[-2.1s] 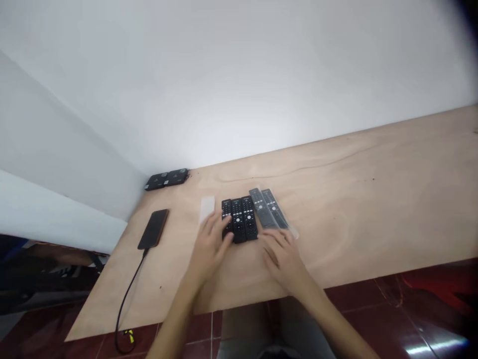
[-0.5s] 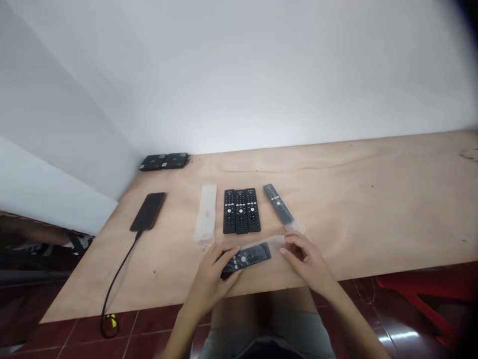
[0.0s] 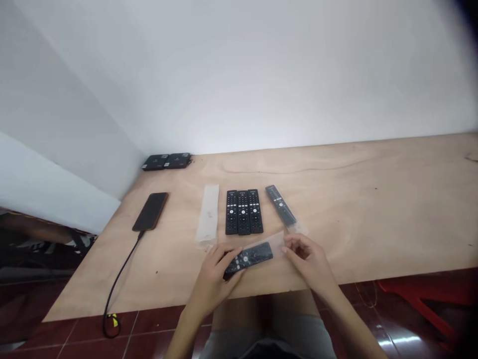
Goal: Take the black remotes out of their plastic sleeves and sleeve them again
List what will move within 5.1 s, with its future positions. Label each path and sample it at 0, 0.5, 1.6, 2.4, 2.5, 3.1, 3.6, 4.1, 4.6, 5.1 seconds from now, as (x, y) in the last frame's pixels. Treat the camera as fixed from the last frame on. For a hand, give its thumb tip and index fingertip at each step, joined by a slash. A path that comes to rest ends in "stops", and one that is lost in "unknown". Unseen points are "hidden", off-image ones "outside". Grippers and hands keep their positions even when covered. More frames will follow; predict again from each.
black remote control: (249, 257) (249, 259) (253, 263) (257, 263) (264, 258) (309, 251) (290, 235) (272, 214) (267, 209) (267, 209)
clear plastic sleeve: (255, 254) (255, 256) (256, 261) (260, 262) (260, 260) (248, 254) (248, 256) (251, 258) (243, 264) (250, 263)
left hand: (240, 266)/(244, 249) (240, 266)/(244, 249) (242, 272)/(248, 255) (245, 271)/(248, 255) (242, 270)/(245, 254) (223, 263)/(228, 251) (227, 266)/(232, 251) (228, 270)/(232, 270) (231, 271)/(235, 270) (213, 266)/(216, 257)
right hand: (283, 245)/(283, 241) (284, 247)/(287, 237) (272, 257)/(273, 258) (282, 254)/(282, 256) (291, 249)/(290, 251) (332, 259)/(333, 257) (300, 247)/(301, 242) (279, 226)/(277, 223) (258, 254)/(249, 236) (283, 253)/(276, 238)

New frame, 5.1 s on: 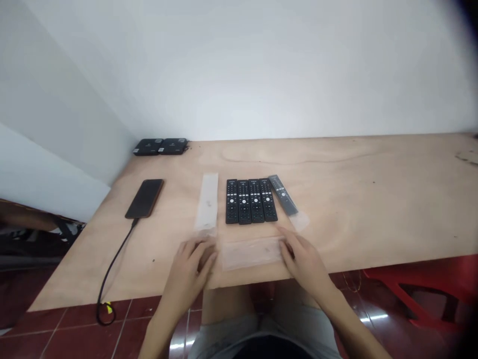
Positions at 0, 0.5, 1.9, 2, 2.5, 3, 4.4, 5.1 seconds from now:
clear plastic sleeve: (250, 252) (258, 253) (249, 241) (248, 241) (204, 203) (206, 208) stops
left hand: (212, 255)/(215, 246) (227, 249)/(225, 251) (243, 246)/(237, 239) (238, 244)/(234, 239) (202, 194)/(197, 192) (218, 188)/(212, 176) (214, 219)/(215, 198) (211, 220)/(218, 208)
right hand: (283, 243)/(276, 228) (290, 245)/(284, 230) (251, 242)/(247, 246) (252, 245)/(249, 246) (285, 233)/(278, 233) (288, 231)/(279, 231) (285, 233)/(278, 240) (282, 225)/(284, 206)

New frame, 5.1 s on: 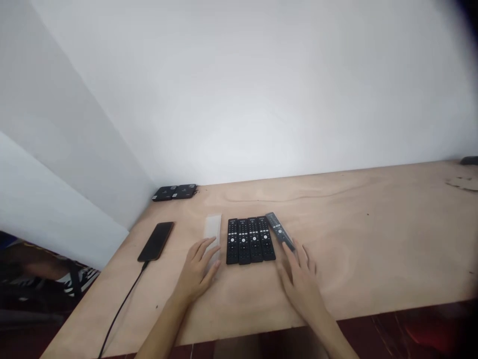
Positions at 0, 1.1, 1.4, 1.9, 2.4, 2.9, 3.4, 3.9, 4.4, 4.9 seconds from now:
black remote control: (280, 232) (286, 298) (251, 295) (250, 300) (249, 302) (250, 302) (251, 306) (291, 293) (326, 258) (284, 239)
clear plastic sleeve: (283, 237) (290, 299) (260, 291) (255, 298) (253, 300) (254, 301) (254, 305) (268, 299) (266, 295) (269, 304)
left hand: (215, 261)/(221, 248) (276, 307)/(280, 283) (244, 307)/(248, 285) (238, 313)/(246, 289) (237, 315)/(244, 295) (238, 315)/(244, 296) (239, 319)/(247, 299) (247, 318)/(251, 298) (247, 315)/(251, 292) (244, 310)/(251, 297)
right hand: (283, 264)/(284, 243) (313, 307)/(299, 302) (303, 277)/(295, 263) (288, 284)/(286, 301) (277, 292)/(275, 291) (276, 288)/(277, 297) (270, 297)/(272, 298) (315, 280)/(313, 280) (351, 264)/(353, 263) (292, 250)/(291, 252)

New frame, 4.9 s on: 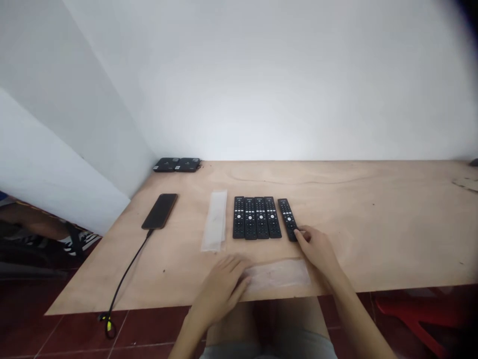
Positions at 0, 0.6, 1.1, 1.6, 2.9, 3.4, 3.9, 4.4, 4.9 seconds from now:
clear plastic sleeve: (274, 275) (260, 279) (257, 273) (258, 273) (266, 269) (255, 258) (211, 220) stops
left hand: (249, 279)/(255, 269) (245, 274)/(251, 266) (235, 258)/(230, 259) (230, 271)/(228, 254) (219, 253)/(214, 236) (241, 256)/(236, 247) (211, 212)/(205, 207) (217, 202)/(213, 193) (226, 208)/(225, 193)
right hand: (297, 230)/(294, 232) (276, 268)/(268, 260) (281, 263)/(275, 256) (282, 262)/(276, 256) (269, 264)/(265, 268) (267, 260)/(262, 261) (271, 260)/(269, 275) stops

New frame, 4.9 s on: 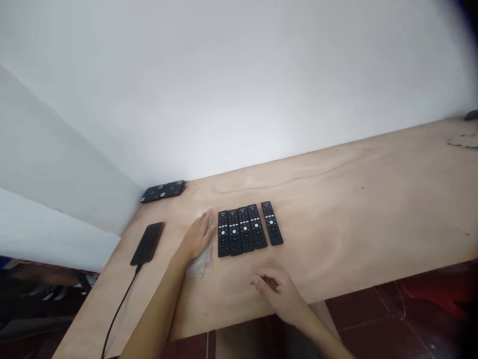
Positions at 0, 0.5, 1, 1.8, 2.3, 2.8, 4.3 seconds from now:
black remote control: (223, 233) (223, 233) (223, 233) (228, 252) (253, 285) (253, 285) (257, 282)
left hand: (213, 226)/(211, 210) (206, 223)/(208, 210) (215, 250)/(215, 229) (233, 279)/(237, 264) (246, 304)/(252, 284) (241, 288)/(244, 283) (239, 296)/(239, 275)
right hand: (253, 276)/(257, 292) (253, 276)/(258, 293) (253, 275)/(257, 291) (259, 289)/(259, 297) (276, 297)/(269, 290) (282, 276)/(270, 267) (269, 290)/(261, 268)

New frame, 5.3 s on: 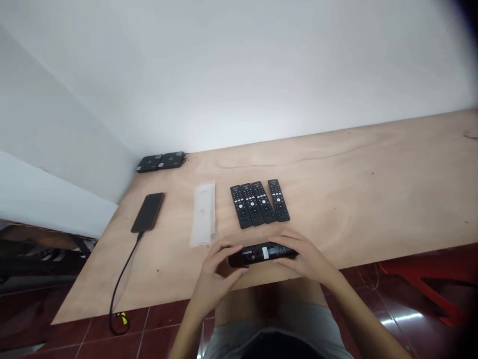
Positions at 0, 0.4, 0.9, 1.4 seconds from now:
left hand: (243, 267)/(241, 248) (254, 265)/(255, 249) (255, 264)/(257, 246) (252, 259)/(254, 250)

